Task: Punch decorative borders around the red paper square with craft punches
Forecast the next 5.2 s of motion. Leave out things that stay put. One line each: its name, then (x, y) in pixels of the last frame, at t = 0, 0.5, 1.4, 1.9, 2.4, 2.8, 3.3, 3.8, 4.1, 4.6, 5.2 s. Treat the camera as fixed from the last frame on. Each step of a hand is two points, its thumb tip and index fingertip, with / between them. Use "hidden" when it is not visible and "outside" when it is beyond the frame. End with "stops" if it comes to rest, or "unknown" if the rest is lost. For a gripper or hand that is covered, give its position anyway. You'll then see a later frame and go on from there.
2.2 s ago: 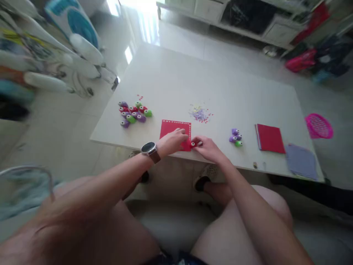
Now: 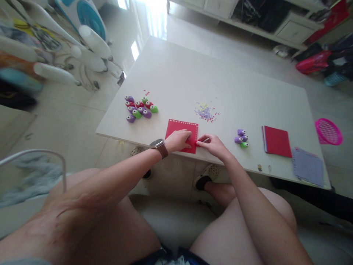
red craft punch: (197, 143) (197, 142) (198, 142) (202, 142) (207, 137) (212, 140) hidden hidden hidden hidden hidden
left hand: (190, 146)/(188, 142) (192, 147)/(188, 141) (199, 142)/(189, 140) (192, 136)/(188, 142) (189, 138)/(187, 141) (188, 140)/(187, 142) (189, 141)/(187, 141) (188, 141)/(188, 142) (200, 136)/(202, 137) (203, 133)/(198, 136) (148, 86)/(143, 86)
right hand: (197, 143)/(198, 143) (195, 143)/(197, 143) (195, 143)/(198, 140) (200, 142)/(203, 139) (206, 141)/(204, 139) (210, 141)/(208, 139) (201, 142)/(200, 143) (201, 142)/(200, 143) (199, 134)/(200, 135) stops

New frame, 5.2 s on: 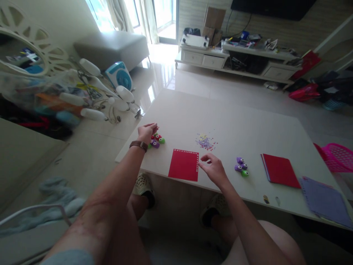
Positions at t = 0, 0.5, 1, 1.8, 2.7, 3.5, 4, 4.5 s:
red craft punch: hidden (214, 169) (213, 167) hidden (239, 169) stops
purple craft punch: (156, 144) (156, 144) (156, 144) (156, 144) (173, 148) (206, 161) (205, 164) (205, 168)
left hand: (158, 124)/(155, 124) (155, 122)/(156, 120) (184, 160)/(187, 160) (177, 157)/(180, 155) (171, 151)/(175, 149) (196, 174)/(197, 166) (189, 177)/(195, 176) (189, 176)/(192, 179)
right hand: (199, 162)/(201, 162) (215, 156)/(213, 157) (213, 169)/(210, 168) (225, 164)/(227, 162) (212, 164)/(210, 163) (204, 164)/(204, 162) (205, 168)/(204, 165) (205, 170)/(203, 168)

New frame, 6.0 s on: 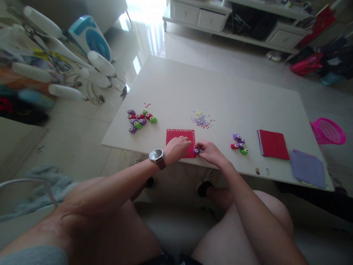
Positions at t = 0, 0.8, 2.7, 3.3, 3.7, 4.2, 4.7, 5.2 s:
purple craft punch: (197, 151) (195, 149) (201, 145) (204, 148) (206, 149) (213, 147) (228, 144) (231, 144)
left hand: (188, 152)/(187, 149) (187, 153)/(185, 150) (190, 151)/(187, 149) (189, 153)/(186, 148) (190, 154)/(187, 148) (190, 154)/(186, 148) (190, 153)/(186, 148) (179, 135)/(178, 136)
right hand: (200, 153)/(195, 152) (198, 152)/(194, 149) (202, 147)/(200, 145) (205, 151)/(199, 147) (206, 145)/(204, 135) (214, 148)/(209, 147) (227, 145)/(228, 147) (215, 145)/(214, 143)

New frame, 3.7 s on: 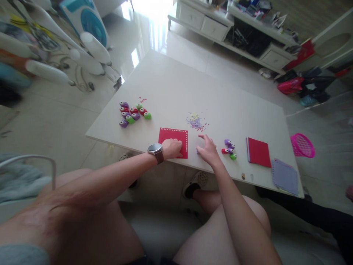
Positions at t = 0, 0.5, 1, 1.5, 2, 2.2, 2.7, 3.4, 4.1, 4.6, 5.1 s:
purple craft punch: (199, 151) (205, 150) (220, 148) (222, 148) stops
green craft punch: (148, 116) (148, 116) (148, 116) (148, 116) (163, 125) (171, 129) (190, 140) (195, 145) (194, 147) (192, 151) (191, 150)
left hand: (181, 155)/(179, 149) (181, 155)/(178, 149) (181, 154)/(178, 148) (173, 135)/(172, 135) (151, 127)/(154, 124) (160, 127)/(165, 124) (190, 141)/(198, 136) (177, 159)/(188, 151) (182, 151)/(182, 152) (182, 149)/(182, 151) (184, 152)/(183, 152)
right hand: (198, 147)/(197, 137) (206, 151)/(201, 150) (218, 149)/(219, 151) (207, 148)/(206, 146) (205, 148)/(204, 146) (204, 148)/(202, 146) (189, 144)/(192, 139) (193, 147)/(195, 146) (193, 148)/(194, 148) (191, 148)/(191, 151) (189, 152)/(190, 151)

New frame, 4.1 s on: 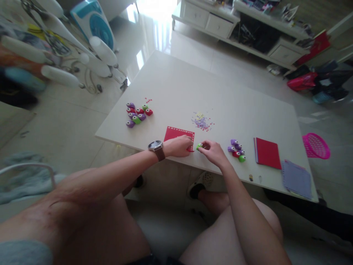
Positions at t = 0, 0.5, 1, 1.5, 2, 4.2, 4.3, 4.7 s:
green craft punch: (199, 147) (197, 151) (196, 150) (196, 155) (196, 157) stops
left hand: (187, 151)/(187, 152) (188, 150)/(187, 152) (189, 153)/(188, 152) (183, 150)/(186, 150) (181, 159)/(189, 153) unknown
right hand: (198, 148)/(199, 148) (197, 148)/(196, 151) (194, 152)/(195, 151) (197, 158)/(196, 156) (198, 161)/(196, 158) stops

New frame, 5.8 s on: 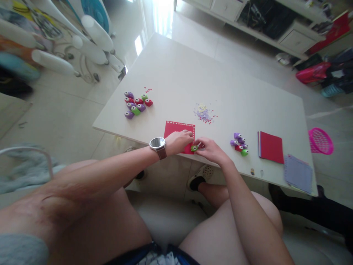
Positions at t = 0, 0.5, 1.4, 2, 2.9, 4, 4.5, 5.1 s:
green craft punch: (194, 148) (194, 148) (193, 148) (192, 148) (209, 146) (209, 144) hidden hidden
left hand: (185, 147)/(191, 145) (187, 148)/(185, 146) (198, 148)/(185, 146) (195, 147)/(186, 143) (184, 153)/(185, 147) stops
right hand: (195, 151)/(194, 148) (193, 148)/(196, 149) (191, 148)/(196, 148) (191, 148)/(195, 147) (212, 148)/(208, 144) (209, 146)/(204, 142) (223, 143)/(218, 143) (225, 143)/(229, 143)

